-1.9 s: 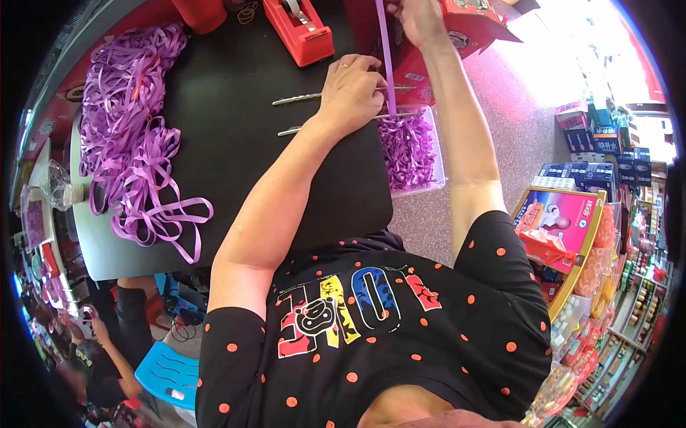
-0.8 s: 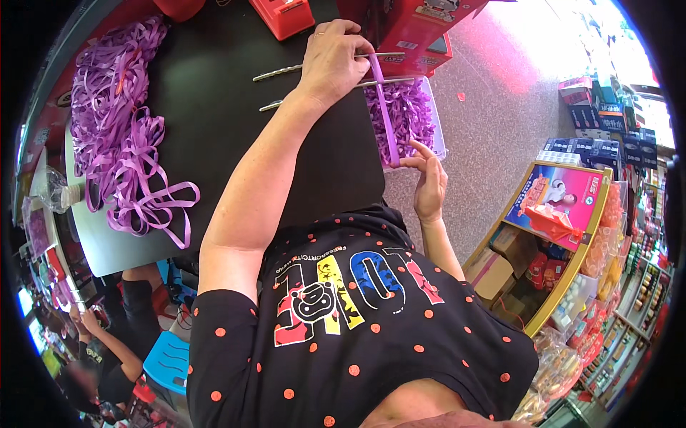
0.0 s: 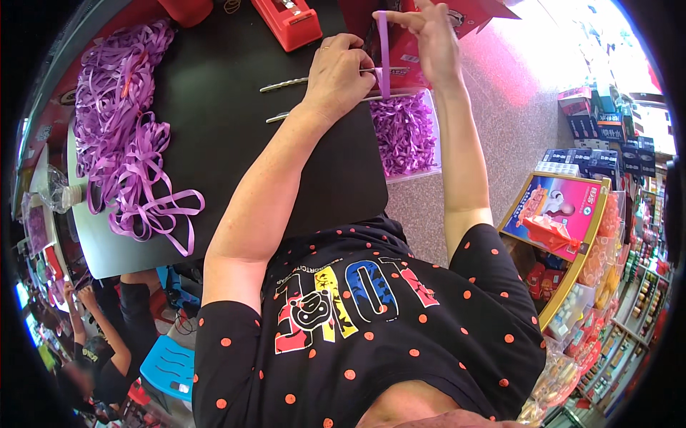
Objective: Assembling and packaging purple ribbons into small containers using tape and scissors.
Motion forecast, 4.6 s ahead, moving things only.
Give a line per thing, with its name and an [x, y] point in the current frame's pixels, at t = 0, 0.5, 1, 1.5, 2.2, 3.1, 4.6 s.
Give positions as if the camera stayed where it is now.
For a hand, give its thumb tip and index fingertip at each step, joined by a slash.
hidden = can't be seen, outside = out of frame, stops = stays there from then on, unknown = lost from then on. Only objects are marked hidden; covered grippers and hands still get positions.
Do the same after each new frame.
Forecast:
purple ribbon: [385, 59] [382, 83] stops
piece of clear tape: hidden hidden hidden hidden hidden [307, 3] [408, 116]
left hand: [366, 73]/[367, 66] [366, 74]/[366, 66] [369, 60]/[379, 47] [376, 90]/[406, 94] [366, 92]/[389, 94] [378, 89]/[397, 96] [411, 114]/[389, 92]
right hand: [453, 12]/outside [404, 52]/[379, 49] [417, 107]/[396, 104] [418, 92]/[401, 91] [346, 3]/outside outside/[311, 3] [419, 120]/[413, 111]

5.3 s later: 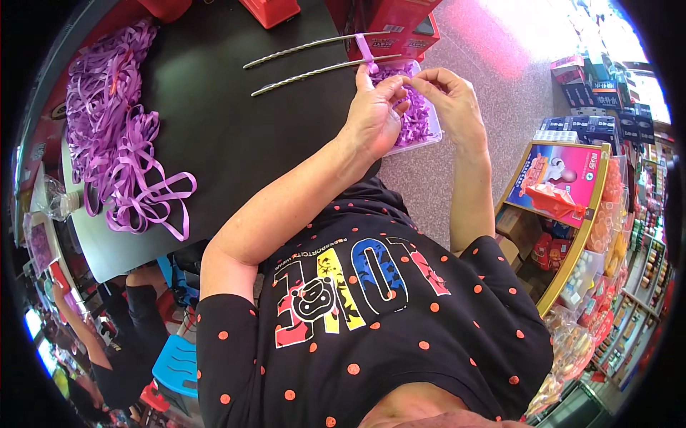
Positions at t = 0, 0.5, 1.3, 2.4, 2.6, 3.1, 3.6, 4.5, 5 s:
purple ribbon: [366, 51] [367, 51] [366, 51] [367, 55] [365, 54] [364, 53] [367, 56] [366, 50] [380, 50]
piece of clear tape: [404, 78] [366, 44] [367, 50] [367, 54] [365, 53] [365, 53] [368, 55] [366, 49] hidden
left hand: [397, 77]/[379, 61] [401, 77]/[376, 60] [403, 86]/[374, 60] [400, 89]/[372, 65] [399, 92]/[372, 63] [392, 88]/[375, 60] [393, 86]/[378, 59] [392, 82]/[381, 59] [349, 109]/[358, 64]
right hand: [415, 83]/[414, 81] [368, 40]/[371, 46] [377, 46]/[376, 48] [372, 47]/[362, 50] [373, 46]/[363, 49] [382, 43]/[373, 46] [363, 52]/[349, 55] [394, 52]/[379, 49] [370, 36]/[365, 33]

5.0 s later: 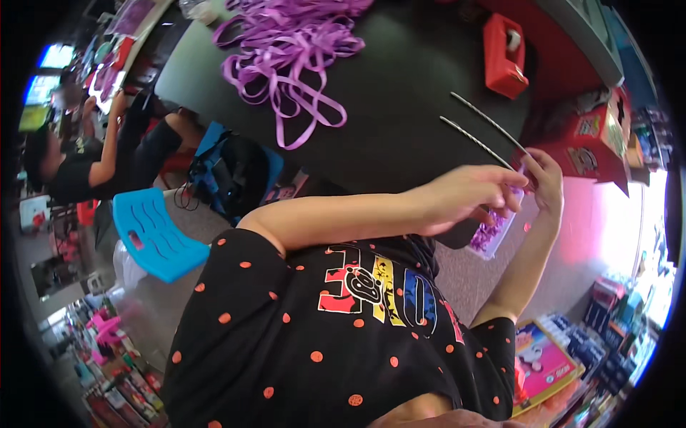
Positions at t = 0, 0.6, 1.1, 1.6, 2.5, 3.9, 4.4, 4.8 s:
purple ribbon: hidden hidden outside [489, 199] [520, 157] [511, 159] [499, 159] [497, 161]
left hand: [501, 202]/[522, 178] [312, 67]/[316, 59] unknown
right hand: [527, 156]/[524, 150] [524, 212]/[522, 207] [520, 250]/[519, 244] [583, 245]/[593, 211] [527, 170]/[520, 165] [513, 154]/[511, 147] [484, 177]/[486, 176] [478, 189]/[478, 188]

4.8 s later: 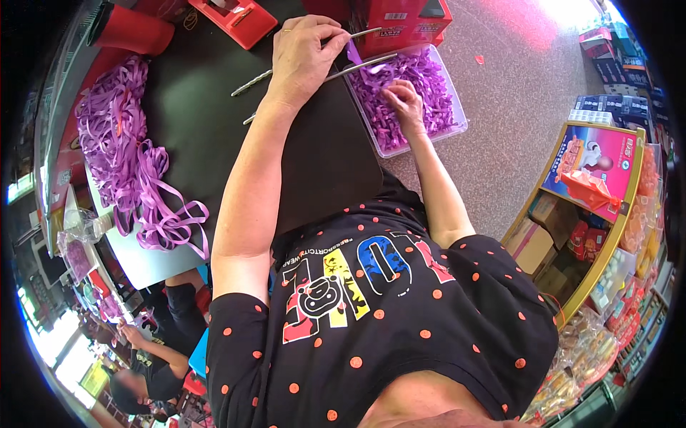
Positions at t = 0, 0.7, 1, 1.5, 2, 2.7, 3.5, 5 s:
purple ribbon: [359, 62] [366, 71] [367, 75] [379, 98] [388, 120] [361, 14] [374, 52] [367, 51]
right hand: [384, 92]/[386, 90] [384, 104]/[387, 103] [382, 111]/[385, 108] [401, 167]/[401, 158] [418, 217]/[419, 207] unknown

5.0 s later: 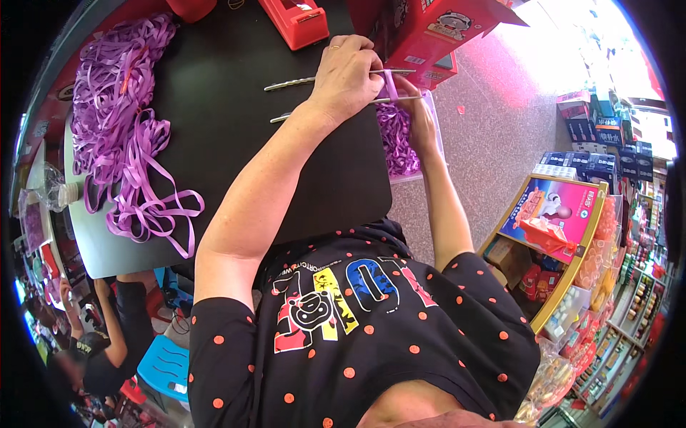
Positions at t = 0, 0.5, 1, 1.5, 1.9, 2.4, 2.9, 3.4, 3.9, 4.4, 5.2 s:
piece of clear tape: hidden hidden hidden hidden hidden hidden [322, 15] [382, 61] [413, 113] [414, 114] [431, 111]
left hand: [374, 75]/[377, 64] [381, 79]/[390, 70] [384, 86]/[412, 91] [381, 93]/[402, 91] [391, 90]/[409, 89] [391, 90]/[404, 92] [397, 88]/[422, 82] [400, 97]/[411, 98] [417, 111]/[404, 97] stops
right hand: [419, 88]/[398, 82] [422, 107]/[407, 102] [425, 92]/[410, 88] [363, 7]/[358, 1] outside/[311, 4] outside [324, 16]/[328, 19] [391, 49]/[385, 53] [422, 116]/[418, 110] [425, 117]/[420, 111] [438, 115]/[437, 111]

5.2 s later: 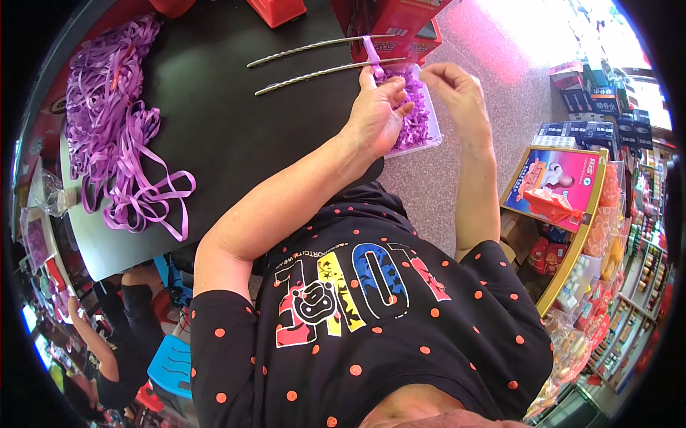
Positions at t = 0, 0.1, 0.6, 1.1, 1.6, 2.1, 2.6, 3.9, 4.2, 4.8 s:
piece of clear tape: [416, 73] [416, 62] [367, 54] [371, 52] [372, 57] [370, 57] [373, 55] [370, 51] hidden hidden
left hand: [403, 79]/[384, 62] [403, 79]/[384, 62] [405, 78]/[384, 63] [405, 82]/[382, 60] [402, 88]/[382, 65] [400, 90]/[382, 67] [401, 97]/[383, 62] [396, 90]/[384, 63] [398, 88]/[388, 64] [408, 88]/[398, 71]
right hand: [423, 75]/[422, 73] [422, 59]/[420, 59] [373, 48]/[378, 50] [377, 49]/[380, 51] [372, 54]/[353, 50] [376, 49]/[369, 50] [392, 43]/[381, 52] [396, 45]/[397, 53] [380, 49]/[369, 46] [384, 32]/[374, 21]

